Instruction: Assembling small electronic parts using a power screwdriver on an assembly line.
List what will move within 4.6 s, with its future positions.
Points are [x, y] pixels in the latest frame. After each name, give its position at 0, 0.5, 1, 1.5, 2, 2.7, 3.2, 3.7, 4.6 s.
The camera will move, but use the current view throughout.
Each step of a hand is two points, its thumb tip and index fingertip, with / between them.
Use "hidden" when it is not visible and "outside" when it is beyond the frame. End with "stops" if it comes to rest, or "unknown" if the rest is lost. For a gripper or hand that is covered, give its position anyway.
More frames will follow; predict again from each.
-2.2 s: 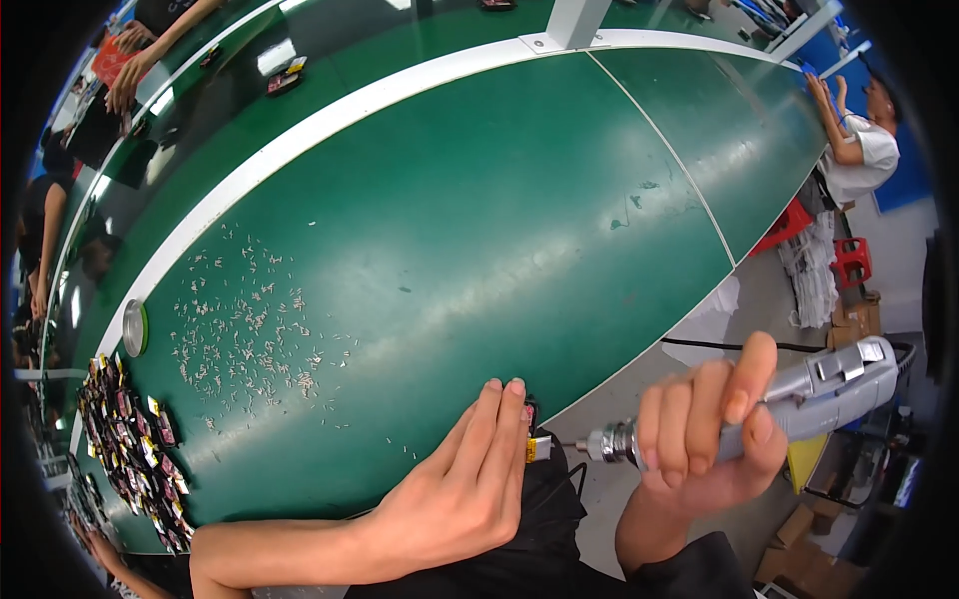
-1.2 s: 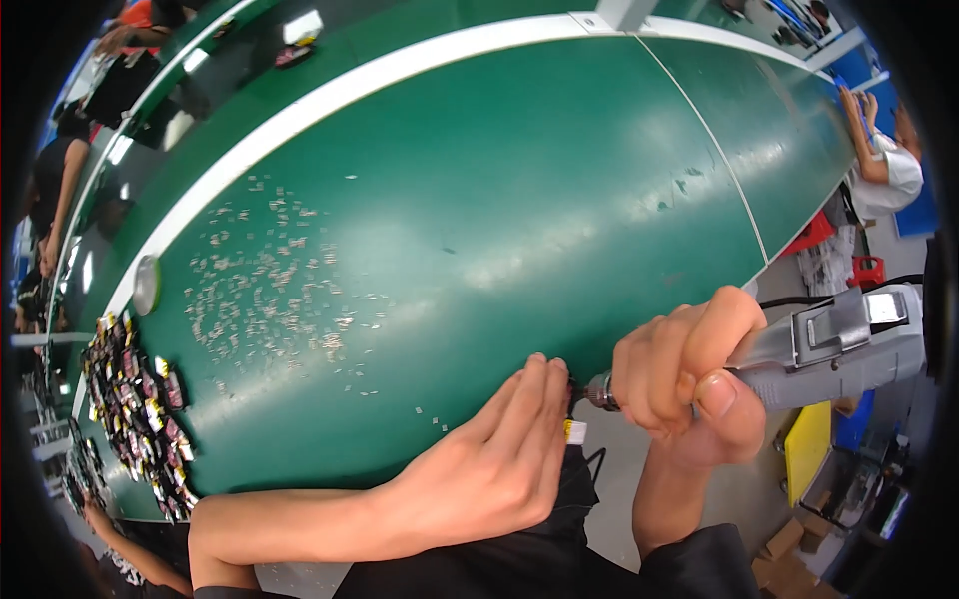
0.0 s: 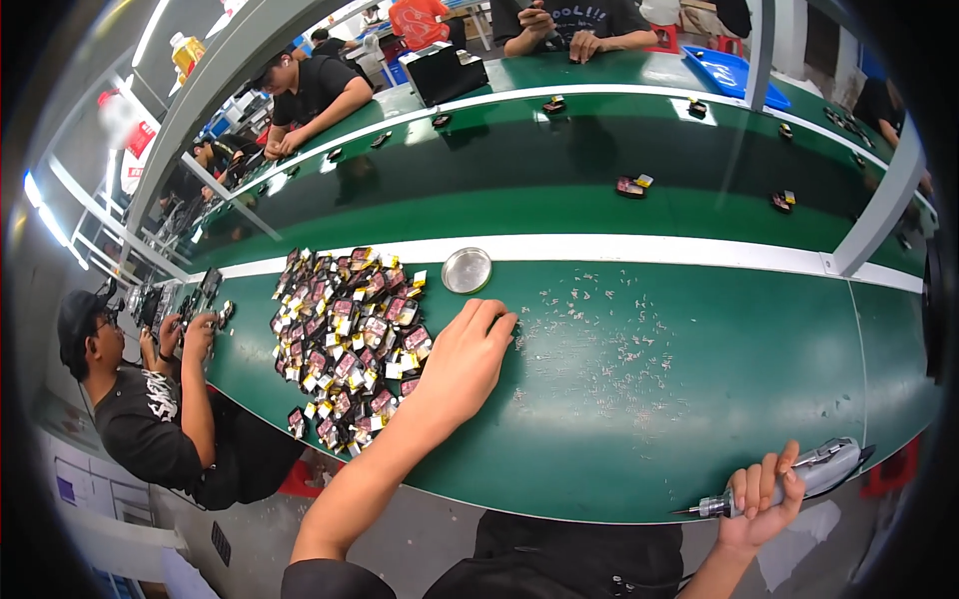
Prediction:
silver power screwdriver: [790, 482] [791, 486] [792, 485] [792, 484] [789, 488] [781, 519] [781, 516] [785, 515] [795, 483]
small black and pink electronic part: [632, 187] [632, 187] [632, 187] [632, 187] [632, 187] [632, 187] [632, 187] [632, 187] [514, 192]
tiny silver screw: hidden hidden hidden hidden [535, 352] [640, 532] [644, 533] [670, 524] [682, 492]
left hand: [504, 338]/[511, 320] [512, 333]/[509, 326] [501, 346]/[503, 330] [516, 318]/[514, 314] [522, 357]/[530, 350] [636, 528]/[641, 536] [641, 522]/[641, 540] [652, 529]/[656, 528] [520, 194]/[511, 184]
right hand: [791, 469]/[786, 467] [793, 477]/[787, 472] [796, 474]/[789, 473] [795, 477]/[789, 474] [797, 482]/[791, 479] [804, 507]/[800, 501] [805, 506]/[800, 499] [806, 504]/[800, 502] [795, 463]/[790, 464]

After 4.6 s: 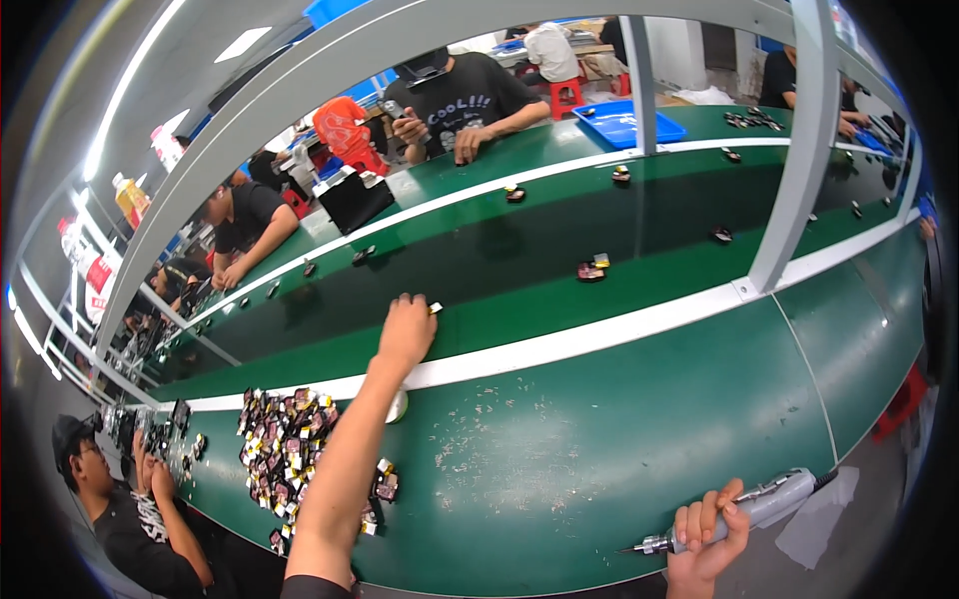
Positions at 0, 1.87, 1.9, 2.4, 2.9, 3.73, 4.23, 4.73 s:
silver power screwdriver: [740, 514] [798, 553] [803, 548] [800, 509] [793, 507] [752, 520] [731, 515] [729, 517]
small black and pink electronic part: [424, 311] [696, 531] [696, 530] [693, 525] [692, 528] [366, 494] hidden hidden
left hand: [428, 314]/[420, 306] [636, 569]/[668, 536] [636, 570]/[668, 536] [643, 565]/[665, 540] [649, 565]/[668, 541] [386, 497]/[394, 467] [421, 461]/[419, 441] [422, 440]/[428, 426]
right hand: [734, 497]/[729, 499] [775, 564]/[766, 562] [789, 554]/[779, 554] [793, 503]/[782, 505] [757, 516]/[758, 517] [745, 512]/[742, 512] [727, 503]/[723, 504] [728, 509]/[721, 509]

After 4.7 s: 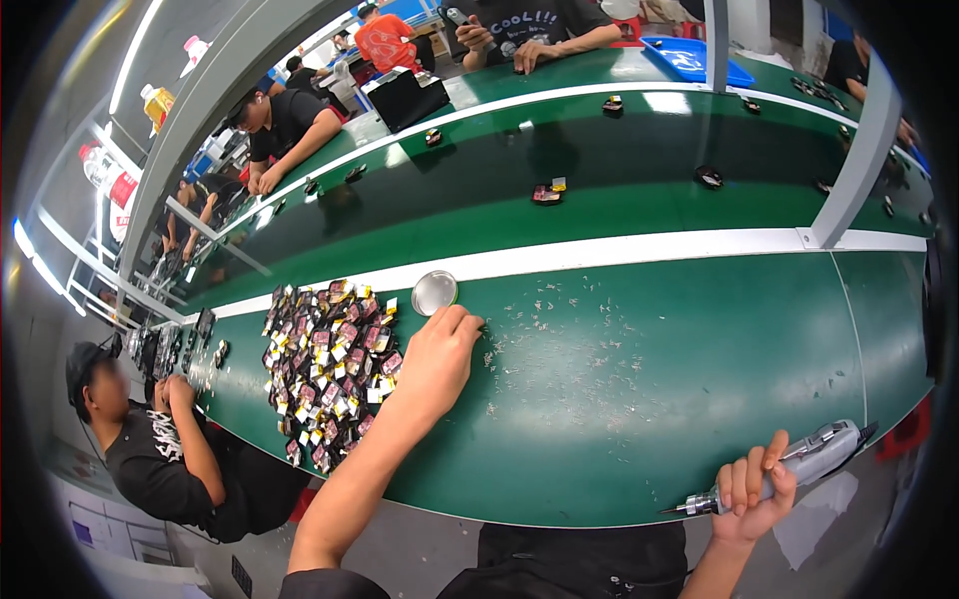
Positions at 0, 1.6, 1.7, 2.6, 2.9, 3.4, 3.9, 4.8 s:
silver power screwdriver: [779, 472] [782, 472] [783, 470] [770, 516] [771, 524] [776, 509] [780, 480] [780, 481]
small black and pink electronic part: [547, 193] [547, 193] [547, 193] [547, 193] [547, 193] [547, 193] [547, 193] [652, 369]
tiny silver screw: hidden [528, 438] [537, 447] [619, 534] [623, 536] [648, 525] [668, 486] [665, 496]
left hand: [467, 342]/[476, 327] [511, 438]/[518, 431] [520, 453]/[531, 444] [611, 527]/[624, 541] [621, 531]/[624, 541] [638, 527]/[637, 534] [488, 277]/[486, 273] [639, 368]/[689, 357]
right hand: [780, 461]/[773, 461] [785, 460]/[776, 458] [783, 457]/[775, 455] [798, 507]/[787, 505] [798, 512]/[785, 511] [803, 494]/[792, 494] [796, 460]/[791, 457] [783, 470]/[776, 468]

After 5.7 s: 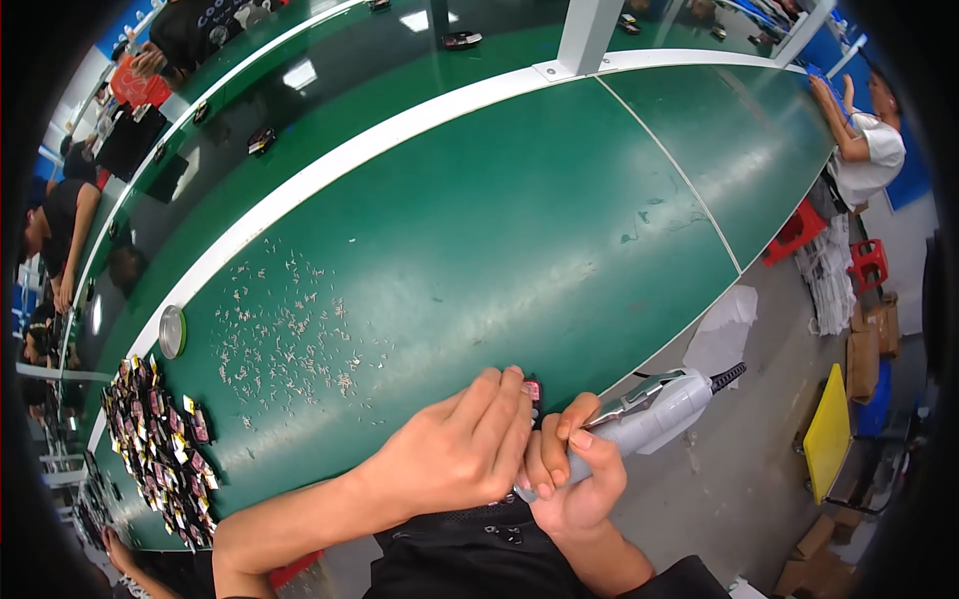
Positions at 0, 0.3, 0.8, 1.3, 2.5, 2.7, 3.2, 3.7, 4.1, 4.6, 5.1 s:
silver power screwdriver: [611, 437] [611, 435] [701, 414] [696, 347] [674, 358] [620, 358] [604, 355] [611, 363] [579, 413] [570, 467] [566, 464]
small black and pink electronic part: [530, 392] [530, 400] [535, 408] [535, 400] [301, 433] [135, 412] hidden hidden hidden hidden hidden
tiny silver screw: hidden hidden hidden hidden hidden hidden hidden hidden [389, 488] [407, 506] [405, 502]
left hand: [491, 426]/[516, 388] [497, 436]/[511, 401] [496, 458]/[511, 417] [507, 449]/[509, 416] [355, 453]/[351, 405] [151, 419]/[134, 395] [217, 374]/[205, 353] [215, 368]/[209, 367] [379, 489]/[375, 485] [394, 506]/[413, 506] [421, 492]/[416, 494]
right hand: [584, 432]/[569, 433] [579, 443]/[559, 442] [690, 433]/[678, 424] [702, 344]/[679, 334] [684, 348]/[682, 338] [600, 352]/[598, 349] [598, 338]/[590, 339] [602, 348]/[590, 350] [595, 385]/[579, 389] [605, 440]/[587, 441] [594, 453]/[577, 452]

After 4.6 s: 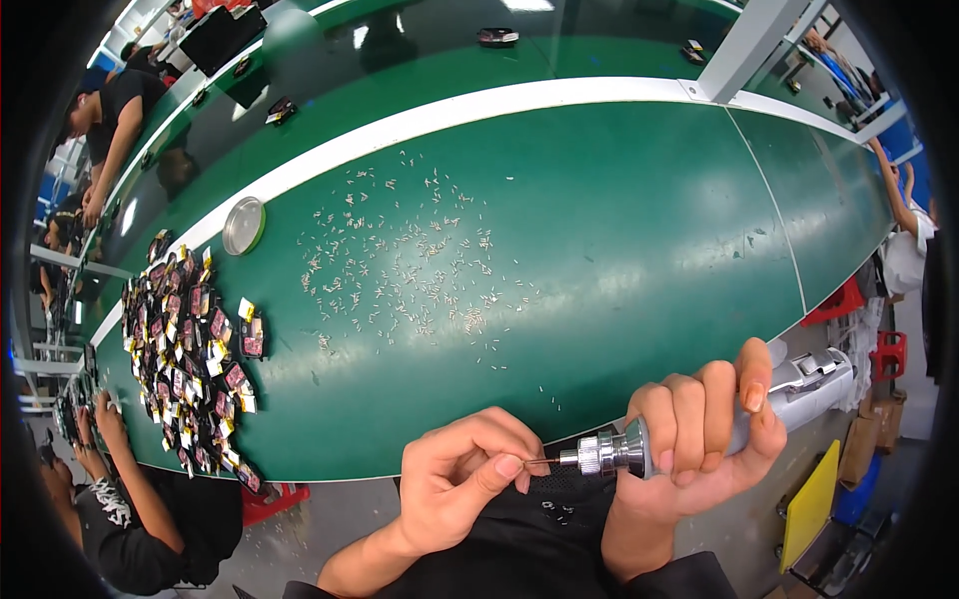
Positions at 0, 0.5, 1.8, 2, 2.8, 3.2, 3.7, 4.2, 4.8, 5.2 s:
silver power screwdriver: [734, 419] [734, 415] [718, 357] [723, 364] [723, 416] [724, 412] [824, 365] [805, 342] [817, 342] [803, 363]
small black and pink electronic part: [280, 111] [280, 111] [312, 114] [611, 271] [698, 353] [708, 348] [696, 352] [696, 327] [694, 346] [662, 383]
tiny silver screw: [526, 461] [543, 454] [559, 401] [570, 424] hidden hidden hidden hidden hidden hidden
left hand: [515, 460]/[529, 462] [533, 449]/[529, 451] [309, 139]/[316, 103] [520, 313]/[587, 265] [609, 388]/[639, 357] [615, 400]/[646, 366] [603, 420]/[628, 383] [622, 407]/[637, 373] [616, 414]/[632, 381] [622, 435]/[622, 398]
right hand: [769, 395]/[752, 396] [761, 405]/[744, 405] [706, 342]/[699, 336] [715, 359]/[706, 354] [698, 411]/[684, 411] [696, 412]/[683, 407] [841, 363]/[813, 362] [820, 334]/[794, 339] [789, 347]/[779, 354] [783, 376]/[777, 370]

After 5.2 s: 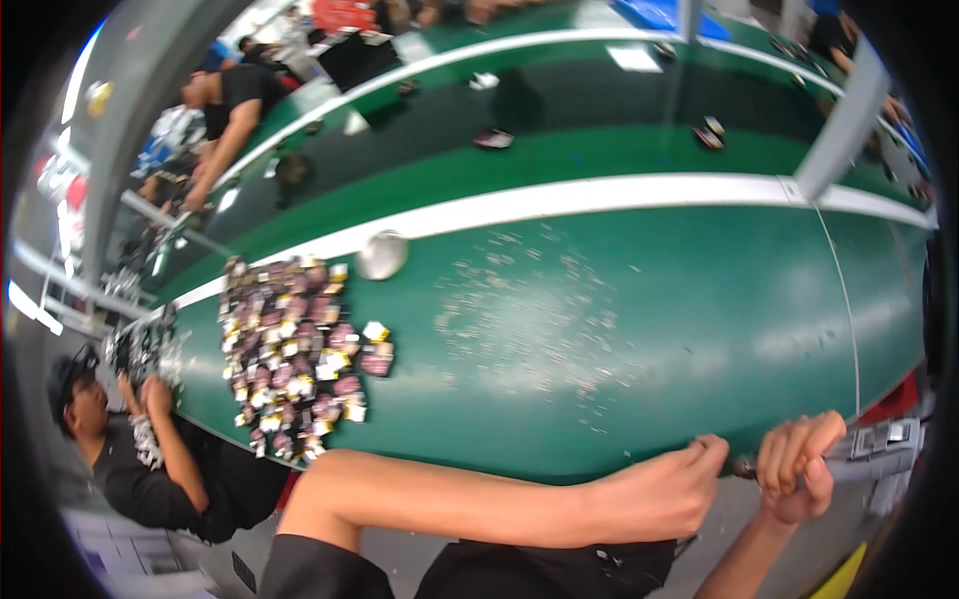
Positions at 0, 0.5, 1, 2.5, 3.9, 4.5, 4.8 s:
silver power screwdriver: [832, 452] [785, 439] [775, 443] [780, 500] [770, 445] [769, 493] [757, 503]
small black and pink electronic part: [719, 458] [315, 291] hidden hidden hidden hidden hidden
small black and pink electronic part: [493, 139] [493, 139] [493, 139] [493, 139] [388, 166] [675, 446] [681, 456]
tiny silver screw: hidden hidden hidden [625, 506] [636, 461] [644, 514] [641, 522]
left hand: [676, 500]/[683, 469] [330, 323]/[328, 296] [412, 302]/[424, 282] [612, 504]/[611, 507] [393, 173]/[385, 159] [662, 463]/[701, 431] [678, 467]/[714, 442]
right hand: [813, 462]/[811, 456] [781, 423]/[773, 426] [772, 433]/[764, 434] [805, 492]/[792, 490] [768, 424]/[759, 426] [767, 486]/[760, 484] [746, 495]/[742, 492]

